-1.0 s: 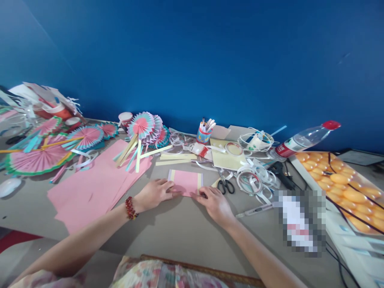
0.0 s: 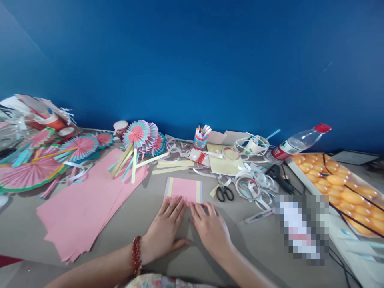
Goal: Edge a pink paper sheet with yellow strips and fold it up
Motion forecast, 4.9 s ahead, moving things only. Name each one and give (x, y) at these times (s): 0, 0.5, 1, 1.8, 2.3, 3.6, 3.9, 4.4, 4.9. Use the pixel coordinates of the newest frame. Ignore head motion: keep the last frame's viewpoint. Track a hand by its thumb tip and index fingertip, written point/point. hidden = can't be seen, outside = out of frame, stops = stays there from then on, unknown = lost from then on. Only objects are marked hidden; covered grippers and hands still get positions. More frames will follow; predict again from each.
pink paper sheet with yellow edge strips: (184, 190) (184, 191) (184, 192) (184, 192) (181, 192) (186, 197) (185, 201) (185, 199) (185, 197)
left hand: (190, 244)/(189, 206) (190, 246)/(190, 206) (190, 246)/(189, 205) (171, 223)/(175, 200) (163, 215)/(166, 203) (171, 205)/(176, 205) (169, 214)/(171, 215) (169, 201)/(170, 206) (170, 198)/(170, 202)
right hand: (197, 218)/(188, 204) (189, 224)/(188, 206) (194, 225)/(190, 206) (203, 219)/(193, 206) (190, 213)/(190, 211) (200, 210)/(196, 209) (200, 217)/(196, 218) (198, 207)/(197, 210) (199, 205)/(196, 206)

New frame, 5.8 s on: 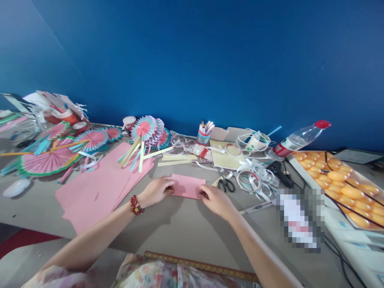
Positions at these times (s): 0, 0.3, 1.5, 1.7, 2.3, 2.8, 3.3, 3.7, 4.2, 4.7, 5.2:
left hand: (173, 189)/(173, 192) (173, 189)/(173, 192) (172, 189)/(172, 192) (173, 189)/(172, 192) (174, 189)/(172, 192) (172, 190)/(179, 189) (187, 233)/(189, 197) (185, 232)/(188, 197) (180, 228)/(183, 195) (171, 208)/(176, 192) (190, 207)/(190, 188)
right hand: (201, 195)/(199, 196) (201, 195)/(198, 196) (204, 195)/(200, 198) (203, 195)/(201, 199) (205, 197)/(200, 199) (199, 202)/(192, 197) (203, 209)/(193, 199) (201, 210)/(193, 199) (202, 212)/(195, 200) (202, 200)/(196, 199) (188, 209)/(186, 205)

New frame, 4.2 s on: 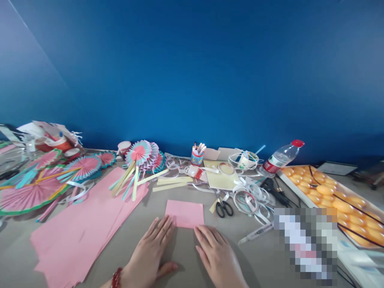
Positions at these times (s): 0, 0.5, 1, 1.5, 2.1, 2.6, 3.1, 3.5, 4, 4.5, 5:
left hand: (178, 267)/(180, 223) (167, 241)/(172, 220) (188, 238)/(187, 215) (175, 216)/(182, 212) (176, 216)/(181, 209) (168, 225)/(171, 226) (168, 224)/(171, 226) (167, 217)/(168, 223) (168, 215)/(169, 220) stops
right hand: (201, 242)/(193, 228) (201, 227)/(195, 226) (187, 241)/(183, 235) (202, 231)/(202, 221) (202, 222)/(198, 225) (201, 230)/(201, 236) (201, 227)/(198, 231) (198, 223)/(198, 226) (199, 220)/(198, 224) stops

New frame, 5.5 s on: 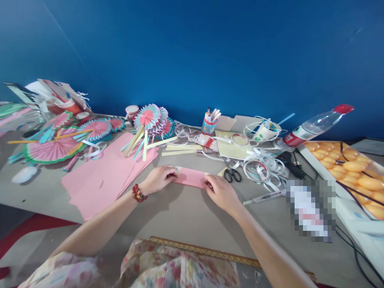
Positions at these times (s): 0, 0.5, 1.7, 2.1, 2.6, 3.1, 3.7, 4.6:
left hand: (176, 176)/(177, 180) (178, 176)/(177, 180) (178, 176)/(177, 180) (177, 176)/(177, 180) (176, 176)/(176, 180) (177, 176)/(177, 180) (177, 177)/(181, 178) (190, 221)/(196, 182)
right hand: (207, 184)/(205, 185) (207, 184)/(205, 186) (208, 185)/(209, 188) (208, 185)/(208, 189) (208, 185)/(207, 188) (208, 185)/(207, 188) (209, 191)/(197, 186) (208, 202)/(203, 185)

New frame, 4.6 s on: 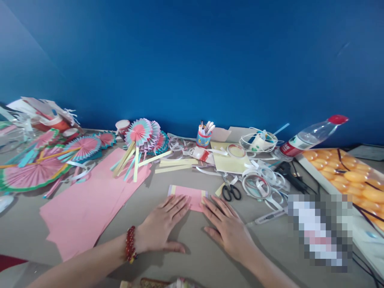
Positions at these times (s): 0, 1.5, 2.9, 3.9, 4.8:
left hand: (186, 254)/(192, 205) (177, 202)/(184, 197) (174, 198)/(171, 201) stops
right hand: (206, 226)/(200, 206) (202, 211)/(191, 203) (199, 203)/(199, 206) (199, 202)/(200, 205) (202, 203)/(202, 204)

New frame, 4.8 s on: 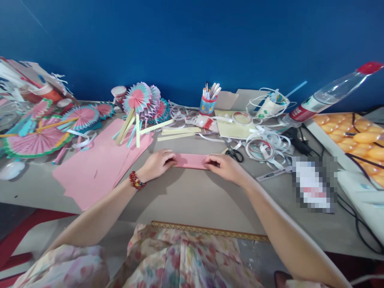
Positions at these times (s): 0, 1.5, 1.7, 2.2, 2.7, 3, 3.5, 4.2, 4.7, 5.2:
pink paper sheet with yellow edge strips: (191, 161) (190, 160) (191, 160) (191, 160) (191, 161) (192, 160) (196, 160) (191, 159) (191, 161) (188, 152)
left hand: (177, 161)/(175, 164) (176, 160)/(175, 163) (177, 160)/(175, 163) (177, 160)/(176, 163) (177, 161)/(176, 163) (176, 161)/(181, 160) (175, 167)/(194, 166) (176, 191)/(185, 167) (174, 193)/(183, 167) (174, 170)/(181, 170)
right hand: (205, 165)/(205, 167) (207, 162)/(206, 165) (207, 163)/(207, 164) (208, 163)/(208, 165) (207, 164)/(207, 166) (209, 165)/(201, 163) (207, 172)/(196, 166) (208, 179)/(199, 168) (210, 175)/(201, 168) (205, 165)/(203, 161)

